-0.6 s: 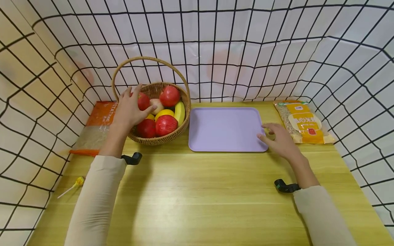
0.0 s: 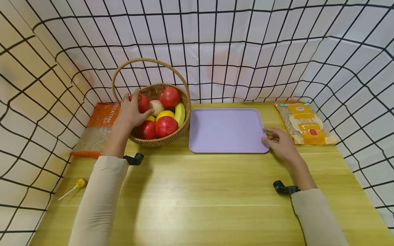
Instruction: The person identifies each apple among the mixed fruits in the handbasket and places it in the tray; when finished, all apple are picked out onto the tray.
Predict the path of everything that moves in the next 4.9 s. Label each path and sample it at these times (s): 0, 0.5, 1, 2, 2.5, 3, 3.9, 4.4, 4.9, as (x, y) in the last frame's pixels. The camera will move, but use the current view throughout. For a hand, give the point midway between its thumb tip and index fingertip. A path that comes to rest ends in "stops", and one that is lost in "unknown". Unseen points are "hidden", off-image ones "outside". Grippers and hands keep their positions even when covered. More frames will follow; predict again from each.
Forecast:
red apple: (140, 104) (141, 103) (144, 102) (169, 109) (202, 110) (213, 114) (210, 112) stops
left hand: (149, 99) (148, 99) (152, 99) (175, 105) (208, 108) (218, 112) (213, 109) (213, 111) (214, 117)

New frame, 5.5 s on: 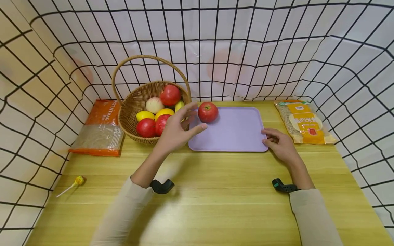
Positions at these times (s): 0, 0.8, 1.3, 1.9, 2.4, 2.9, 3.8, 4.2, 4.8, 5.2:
red apple: (171, 96) (171, 96) (171, 96) (171, 94) (171, 94) (171, 95) (169, 97) (169, 98) (171, 105) (195, 111)
left hand: (206, 115) (185, 95) (180, 89) (176, 90) (172, 90) (171, 91) (173, 95) (174, 96) (179, 101) (201, 108)

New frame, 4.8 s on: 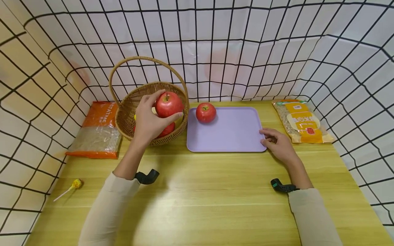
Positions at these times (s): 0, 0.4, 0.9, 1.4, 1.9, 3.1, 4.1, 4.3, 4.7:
red apple: (169, 107) (192, 112) (218, 115) (228, 115) (232, 113) stops
left hand: (177, 102) (199, 108) (224, 113) (233, 113) (235, 111) (236, 112) (207, 121) (194, 120) (181, 121)

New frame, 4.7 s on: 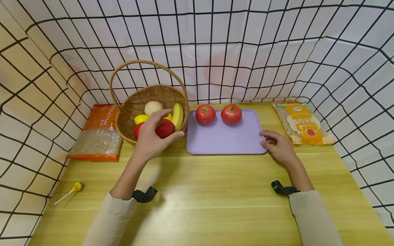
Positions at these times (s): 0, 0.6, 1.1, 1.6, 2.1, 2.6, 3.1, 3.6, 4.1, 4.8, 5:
red apple: (164, 128) (164, 128) (162, 129) (163, 131) (165, 129) (163, 124) (163, 120) (181, 122) (204, 126) (211, 131) (208, 132)
left hand: (181, 123) (170, 126) (168, 124) (170, 127) (173, 124) (168, 121) (172, 117) (189, 121) (211, 126) (216, 131) (213, 131)

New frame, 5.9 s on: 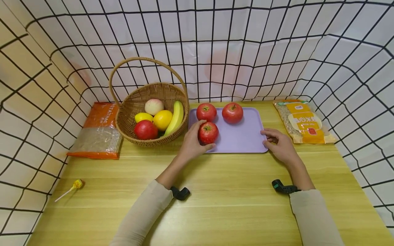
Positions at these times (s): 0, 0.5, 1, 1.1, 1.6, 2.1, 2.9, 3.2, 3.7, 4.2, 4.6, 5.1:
red apple: (146, 131) (146, 131) (146, 131) (146, 131) (146, 131) (147, 128) (148, 126) (148, 127) (148, 126) (151, 122) (155, 119) (163, 117)
left hand: (213, 133) (211, 134) (183, 124) (177, 122) (166, 122) (162, 124) (161, 125) (160, 127) (158, 127) (158, 121) (163, 117) (171, 113)

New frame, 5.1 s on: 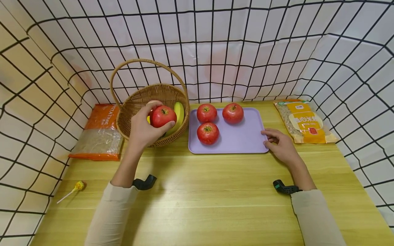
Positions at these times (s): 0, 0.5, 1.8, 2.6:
red apple: (163, 118) (178, 117) (236, 128) (239, 132)
left hand: (171, 114) (185, 113) (242, 124) (244, 128)

